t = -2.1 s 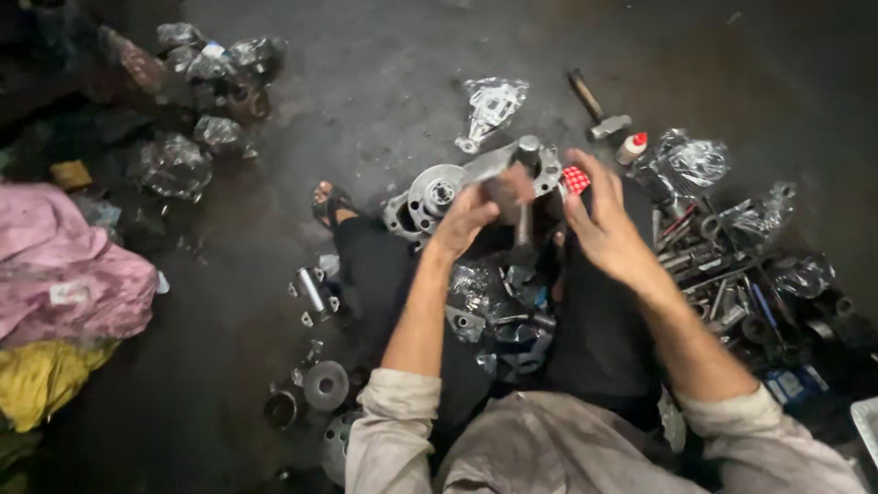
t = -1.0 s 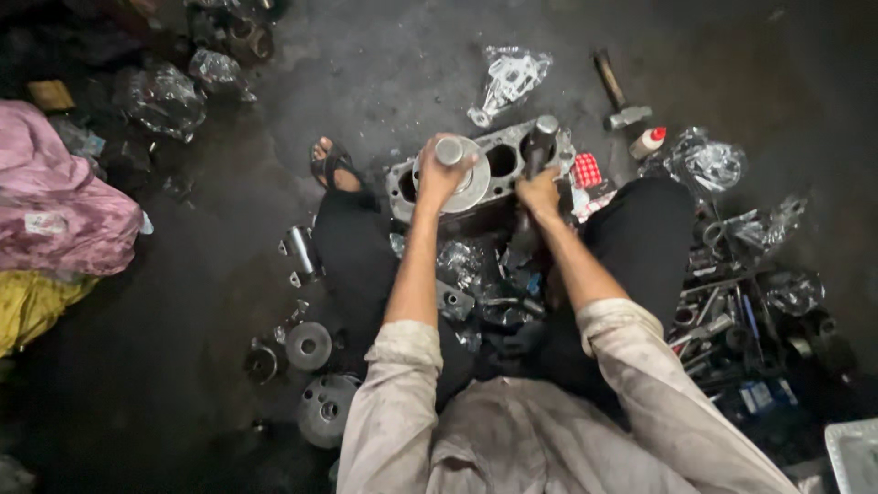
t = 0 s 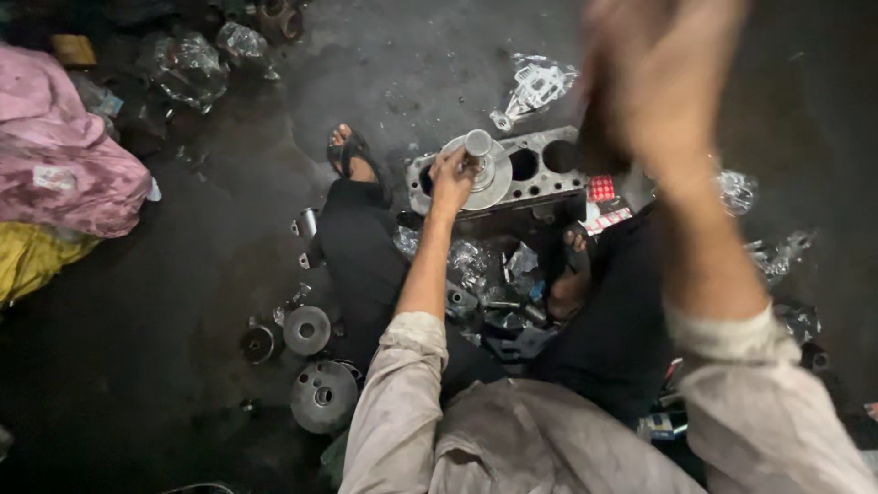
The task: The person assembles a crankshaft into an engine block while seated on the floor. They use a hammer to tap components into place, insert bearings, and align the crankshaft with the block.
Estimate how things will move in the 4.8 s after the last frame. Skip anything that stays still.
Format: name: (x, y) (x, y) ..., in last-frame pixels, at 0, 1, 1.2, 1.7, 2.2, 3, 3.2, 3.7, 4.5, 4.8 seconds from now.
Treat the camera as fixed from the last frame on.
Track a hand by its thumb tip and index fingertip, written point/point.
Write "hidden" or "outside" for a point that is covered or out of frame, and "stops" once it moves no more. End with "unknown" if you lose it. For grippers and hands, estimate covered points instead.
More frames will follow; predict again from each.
large sledge hammer with dark handle: (610, 96) (528, 168) (516, 179) (596, 144) (513, 175) (540, 104) (518, 187) (552, 122) (567, 165) (554, 186)
thick steel driver sleeve: (473, 151) (476, 152) (474, 164) (476, 154) (472, 166) (475, 157) (469, 161) (472, 157) (471, 146) (457, 104)
left hand: (480, 161)/(472, 136) (484, 160)/(478, 137) (481, 165)/(471, 135) (479, 162)/(476, 136) (478, 168)/(474, 138) (478, 164)/(475, 139) (477, 164)/(475, 145) (475, 164)/(473, 137) (477, 157)/(466, 128) (482, 129)/(464, 99)

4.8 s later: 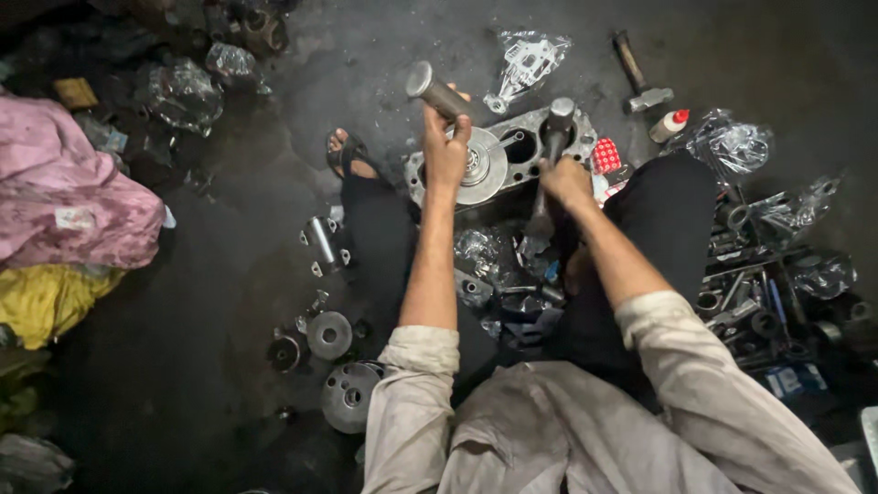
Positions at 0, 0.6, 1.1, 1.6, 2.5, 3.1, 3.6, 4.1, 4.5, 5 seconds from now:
thick steel driver sleeve: (440, 93) (749, 245) (713, 331) stops
crankshaft with connecting rod: (472, 163) (472, 163) (472, 163) (471, 155) (464, 142) (480, 151) (438, 137) (438, 142) (467, 158) (450, 151)
left hand: (471, 114)/(450, 87) (465, 127)/(454, 100) (479, 168)/(446, 144) (474, 141)/(457, 132) (433, 140)/(454, 122) (462, 143)/(471, 118) (404, 143)/(413, 113) (405, 145)/(413, 119) (432, 145)/(453, 126) (417, 149)/(427, 128)
right hand: (534, 140)/(560, 146) (814, 221)/(753, 223) (785, 211)/(780, 219) (504, 135)/(514, 101) (499, 162)/(491, 141) (501, 117)/(493, 121) (466, 198)/(452, 181) (459, 188)/(462, 176) (478, 110)/(476, 96) (470, 224)/(458, 216)

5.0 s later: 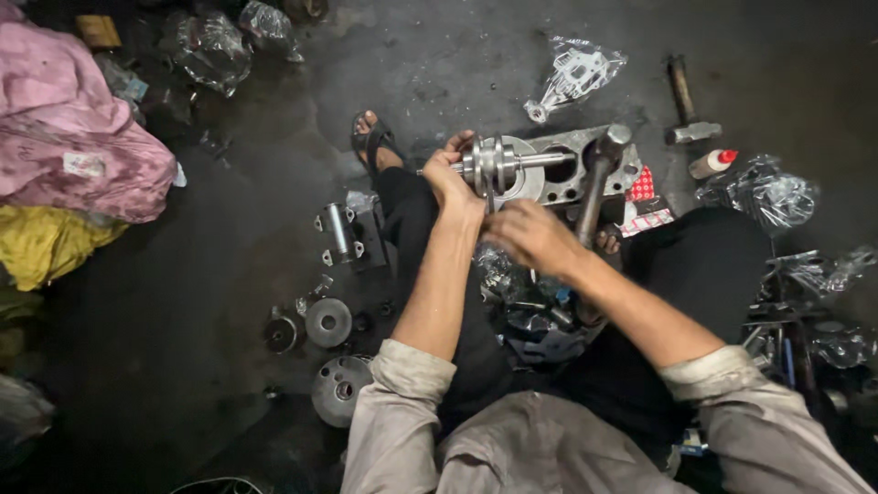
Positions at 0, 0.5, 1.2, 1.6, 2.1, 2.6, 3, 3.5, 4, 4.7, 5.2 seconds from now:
crankshaft with connecting rod: (491, 163) (493, 161) (495, 160) (487, 162) (511, 177) stops
slim steel punch: hidden hidden hidden hidden hidden hidden hidden hidden hidden (768, 355) (536, 119)
left hand: (454, 153)/(468, 133) (453, 150)/(464, 132) (454, 153)/(465, 133) (447, 151)/(459, 134) (485, 148)/(512, 143) (503, 156)/(515, 148) (456, 142)/(464, 146) (437, 144)/(451, 134) (346, 239)/(324, 231) (412, 247)/(385, 227) (555, 116)/(559, 113)
right hand: (500, 245)/(489, 236) (521, 199)/(524, 200) (541, 186)/(541, 209) (567, 171)/(559, 185) (538, 157)/(525, 136) (499, 169)/(492, 153) (507, 165)/(523, 123) outside (708, 372)/(727, 371) (798, 343)/(790, 330) (641, 151)/(637, 136)

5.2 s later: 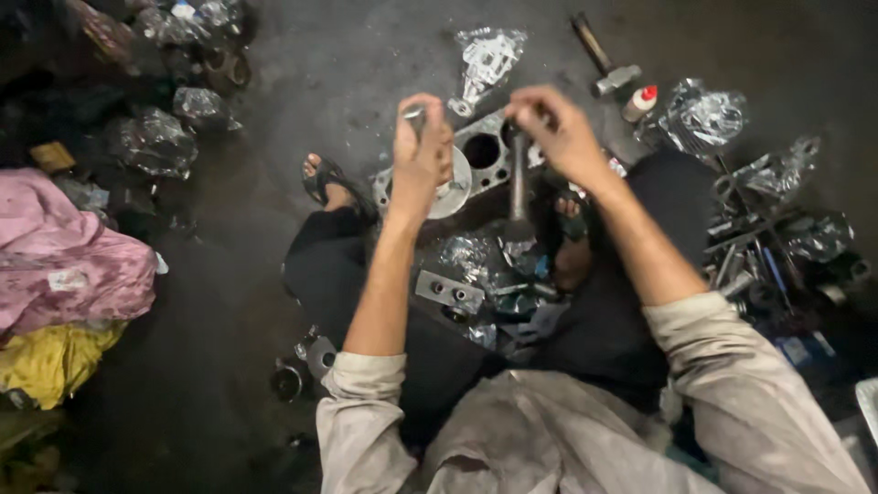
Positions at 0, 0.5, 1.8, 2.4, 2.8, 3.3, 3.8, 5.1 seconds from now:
large sledge hammer with dark handle: (520, 172) (519, 163) (533, 155) (508, 66) (541, 97) (529, 153) stops
slim steel punch: (416, 121) (422, 137) (437, 158) (440, 155) (428, 150) (331, 136) (345, 124) (740, 253)
left hand: (428, 113)/(437, 109) (430, 143)/(427, 126) (446, 158)/(446, 143) (442, 152)/(444, 134) (445, 145)/(443, 132) (332, 119)/(339, 117) (353, 113)/(357, 109) (463, 213)/(447, 191)
right hand: (525, 119)/(518, 106) (507, 171)/(510, 159) (518, 161)/(532, 143) (492, 32)/outside (522, 115)/(526, 127) (516, 158)/(530, 138) (453, 167)/(452, 155) (726, 234)/(728, 250)

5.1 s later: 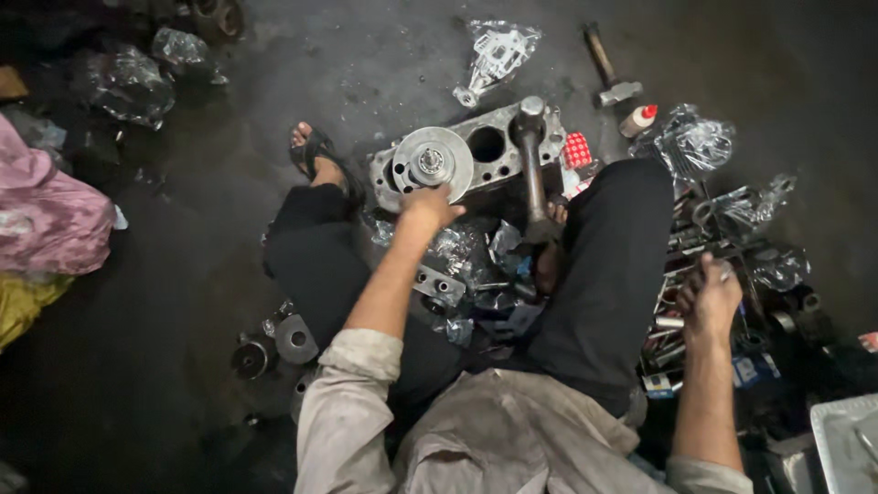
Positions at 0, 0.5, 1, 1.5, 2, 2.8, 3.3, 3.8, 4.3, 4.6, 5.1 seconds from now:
crankshaft with connecting rod: (432, 163) (432, 164) (432, 164) (431, 164) (441, 166) (431, 136) (438, 129) (432, 125) (434, 126) (438, 125) (431, 120)
left hand: (459, 205)/(444, 181) (408, 169)/(410, 148) (437, 168)/(414, 138) (448, 154)/(410, 156) (447, 159)/(451, 139) (392, 123)/(397, 118) (397, 118)/(401, 114) (392, 115)/(396, 109) (393, 116)/(398, 111) (397, 113)/(401, 106) (390, 113)/(393, 105)
right hand: (706, 256)/(706, 272) (675, 309)/(681, 315) (680, 325)/(690, 328) (709, 300)/(724, 291) (641, 252)/(644, 248) (460, 169)/(473, 162) (460, 179)/(470, 171) (510, 196)/(513, 196) (445, 174)/(459, 160) (471, 157)/(478, 155) (450, 171)/(461, 157)

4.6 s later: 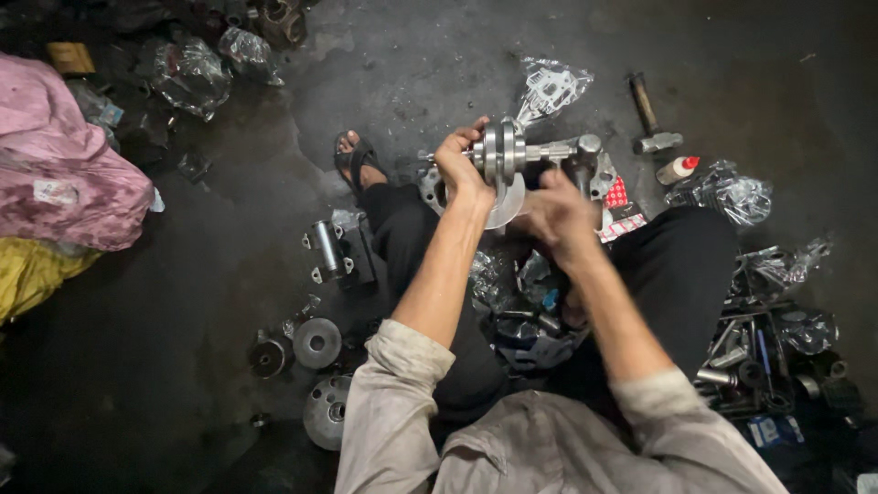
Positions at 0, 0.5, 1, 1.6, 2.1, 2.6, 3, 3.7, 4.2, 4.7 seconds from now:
crankshaft with connecting rod: (501, 152) (495, 147) (494, 143) (506, 158) (546, 160) (564, 195) (524, 194) (623, 128) (643, 141) (635, 157)
flat steel ruler: hidden hidden hidden hidden hidden hidden hidden hidden outside (733, 88)
left hand: (466, 137)/(472, 130) (460, 136)/(466, 128) (456, 131)/(462, 127) (476, 141)/(481, 135) (523, 134)/(532, 115) (559, 177)/(575, 142) (506, 176)/(522, 157) (537, 32)/(585, 17) (568, 58)/(632, 58) (578, 80)/(634, 85)
right hand: (541, 186)/(546, 185) (514, 197)/(526, 185) (622, 211)/(594, 220) (525, 194)/(548, 143) (534, 200)/(569, 140) (562, 234)/(592, 170) (775, 264)/(793, 238) outside outside (756, 106)/(752, 59)

